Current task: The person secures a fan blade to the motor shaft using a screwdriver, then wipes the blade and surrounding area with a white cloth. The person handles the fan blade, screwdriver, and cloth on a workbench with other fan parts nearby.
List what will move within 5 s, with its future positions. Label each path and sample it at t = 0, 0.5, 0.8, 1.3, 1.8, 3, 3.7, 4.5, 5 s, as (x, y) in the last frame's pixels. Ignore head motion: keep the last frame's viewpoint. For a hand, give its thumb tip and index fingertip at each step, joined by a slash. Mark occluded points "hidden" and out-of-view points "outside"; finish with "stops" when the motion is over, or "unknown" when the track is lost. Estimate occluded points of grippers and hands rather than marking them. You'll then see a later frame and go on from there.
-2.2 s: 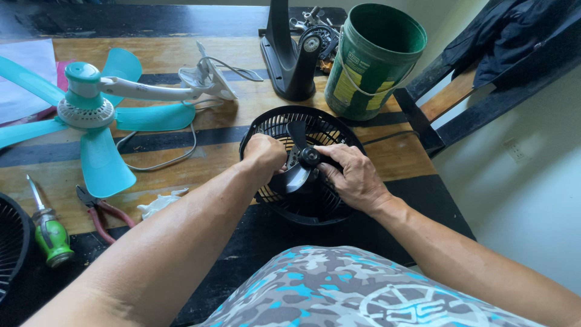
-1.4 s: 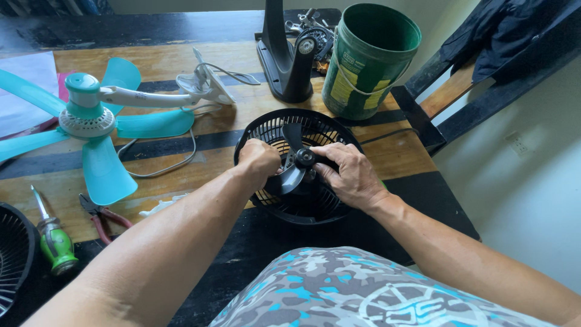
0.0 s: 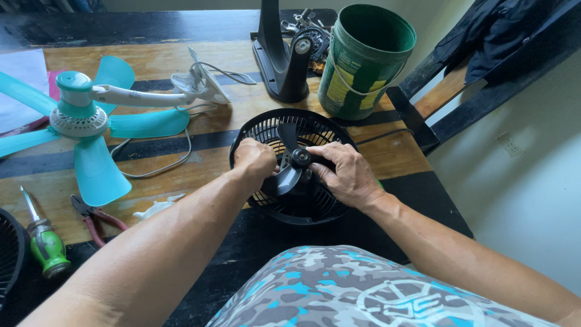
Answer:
left hand: (261, 163)/(260, 168) (264, 157)/(265, 162) (265, 155)/(267, 161) (267, 151)/(270, 159) (267, 148)/(272, 157) (266, 157)/(270, 164) (269, 160)/(269, 165) (268, 161)/(265, 163) (270, 143)/(270, 151)
right hand: (310, 168)/(306, 151) (309, 167)/(305, 151) (308, 168)/(304, 150) (308, 168)/(303, 152) (304, 182)/(307, 153) stops

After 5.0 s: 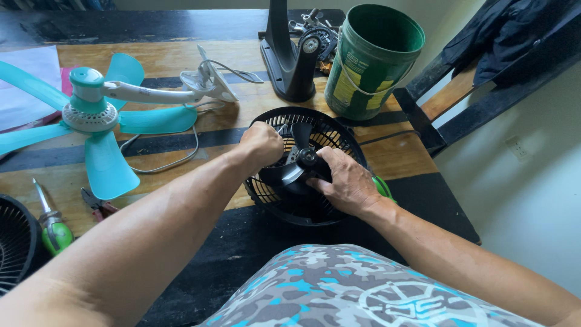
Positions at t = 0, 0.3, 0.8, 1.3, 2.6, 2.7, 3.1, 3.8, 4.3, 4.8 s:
left hand: (277, 143)/(277, 151) (267, 155)/(266, 157) (287, 132)/(284, 123) (276, 129)/(269, 123) (270, 166)/(264, 164) (267, 166)/(264, 166) (275, 174)/(276, 175) (274, 165)/(280, 169) (278, 166)/(280, 168) (275, 172)/(283, 172)

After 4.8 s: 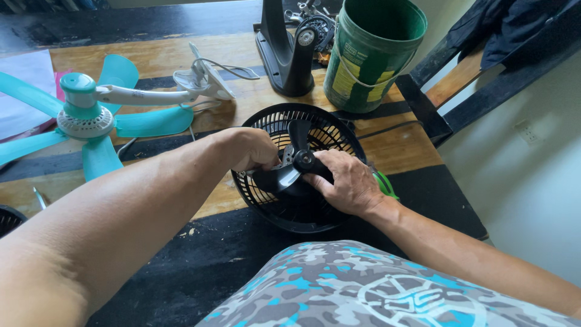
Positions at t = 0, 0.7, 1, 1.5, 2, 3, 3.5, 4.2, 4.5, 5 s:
black fan head with grille and blade: (300, 168) (301, 168) (303, 166) (302, 165) (303, 164) (302, 165) (303, 164) (302, 155) stops
green-handled screwdriver: (381, 181) (381, 181) (381, 181) (381, 181) (381, 181) (381, 181) (381, 181) (383, 161) (415, 116) (307, 80)
left hand: (273, 170)/(281, 170) (272, 165)/(270, 165) (274, 165)/(274, 167) (279, 165)/(280, 165) (283, 161)/(281, 163) (286, 166)/(288, 171) (284, 165)/(287, 172) (285, 160)/(288, 165) stops
right hand: (306, 178)/(310, 161) (308, 177)/(311, 160) (309, 177)/(312, 161) (308, 177)/(312, 159) (308, 174)/(313, 159) (311, 169)/(301, 145) (389, 141)/(395, 134) (383, 174)/(395, 170) (421, 133)/(433, 129) (369, 51)/(379, 51)

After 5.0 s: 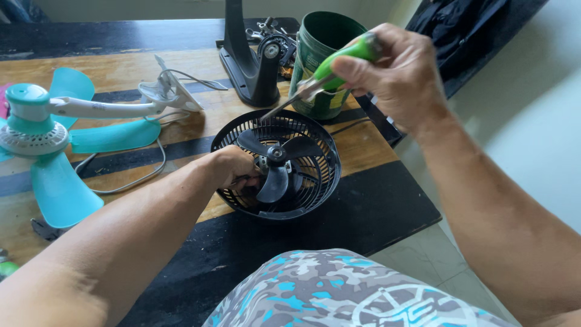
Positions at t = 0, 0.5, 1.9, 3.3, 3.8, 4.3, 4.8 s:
black fan head with grille and blade: (276, 164) (279, 165) (278, 167) (277, 168) (281, 169) (281, 172) (286, 175)
green-handled screwdriver: (325, 76) (249, 126) (246, 132) (241, 129) (237, 129) (217, 136) (218, 126)
right hand: (340, 62)/(348, 63) (258, 112)/(265, 95) (235, 116)/(259, 113) (236, 113)/(257, 111) (244, 122)/(256, 115) (203, 119)/(210, 113) (224, 100)/(223, 114)

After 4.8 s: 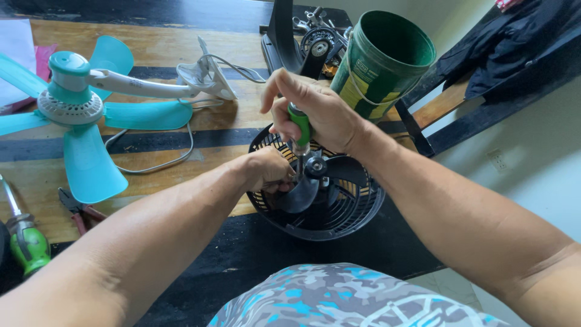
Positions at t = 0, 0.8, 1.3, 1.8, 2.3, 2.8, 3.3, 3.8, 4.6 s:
green-handled screwdriver: (300, 134) (310, 133) (316, 135) (308, 142) (319, 135) (317, 134) (325, 136) (317, 127) (319, 129)
right hand: (281, 97)/(276, 110) (307, 81)/(299, 78) (309, 96)/(302, 99) (290, 106)/(285, 90) (304, 76)/(303, 73) (299, 90)/(289, 81) (314, 95)/(305, 91) (295, 100)/(324, 95) (300, 106)/(325, 101)

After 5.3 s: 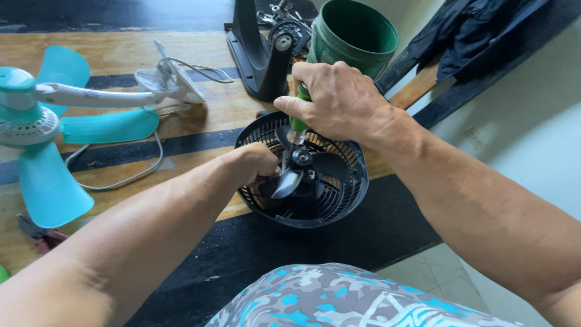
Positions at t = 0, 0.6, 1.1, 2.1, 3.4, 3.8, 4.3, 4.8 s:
right hand: (276, 103)/(300, 100) (279, 112)/(296, 111) (281, 121)/(293, 114) (283, 119)/(299, 109) (281, 123)/(301, 109) (288, 142)/(296, 118) (292, 142)/(301, 116) (281, 119)/(305, 101)

